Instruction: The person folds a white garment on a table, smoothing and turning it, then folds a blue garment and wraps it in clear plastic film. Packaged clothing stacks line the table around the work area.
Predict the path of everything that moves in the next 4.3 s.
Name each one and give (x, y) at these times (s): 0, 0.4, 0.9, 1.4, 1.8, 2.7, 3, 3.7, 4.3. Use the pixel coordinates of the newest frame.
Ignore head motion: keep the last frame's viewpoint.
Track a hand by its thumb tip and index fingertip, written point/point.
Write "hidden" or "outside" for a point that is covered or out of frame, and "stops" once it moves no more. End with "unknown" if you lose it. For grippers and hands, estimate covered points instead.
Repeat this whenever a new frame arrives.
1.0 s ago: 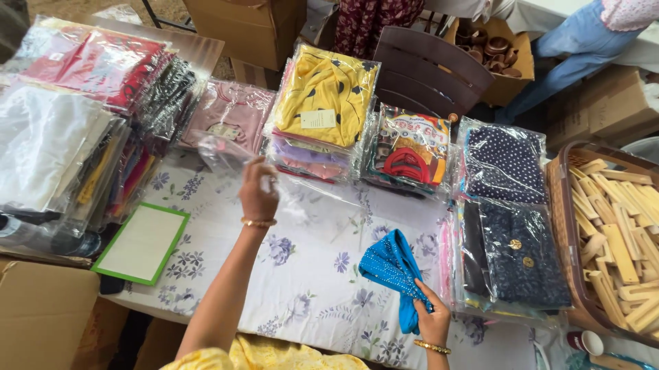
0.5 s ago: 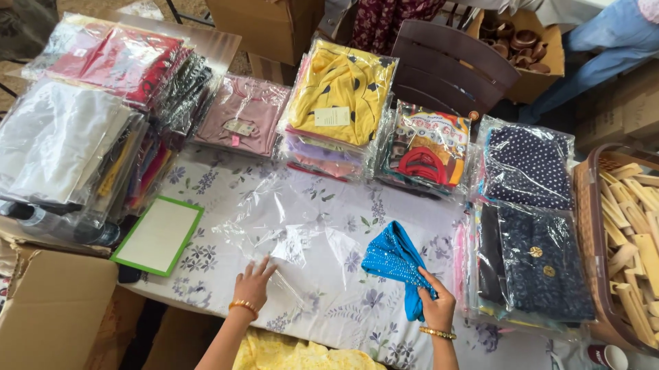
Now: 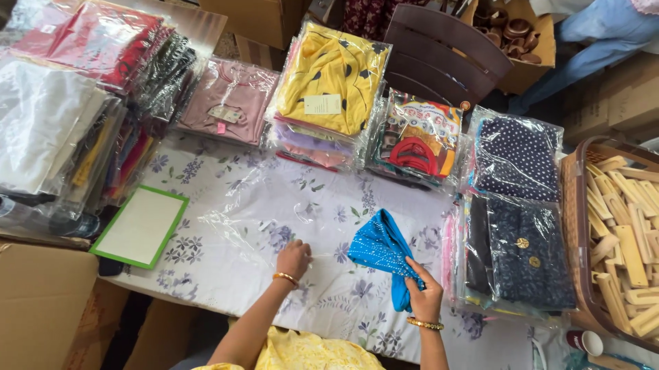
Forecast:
blue sequined garment: (383, 252) (337, 282) (336, 264) (311, 243) (295, 230) (294, 233) (284, 225) (276, 218) (276, 219)
clear plastic bag: (263, 221) (266, 215) (267, 211) (291, 224) (289, 226) (294, 232) (285, 225) (282, 224) (278, 220)
left hand: (312, 261)/(309, 254) (306, 240)/(307, 237) (301, 256)/(321, 242) (319, 270)/(340, 259) (325, 275)/(353, 258) (315, 299)/(326, 277) (299, 295)/(309, 271) (224, 213)/(218, 210) (227, 208)/(221, 195)
right hand: (406, 279)/(409, 259) (367, 301)/(360, 282) (356, 286)/(353, 265) (328, 270)/(330, 262) (320, 260)/(320, 240) (289, 261)/(294, 230) (279, 250)/(284, 217) (265, 247)/(265, 219) (338, 239)/(331, 233)

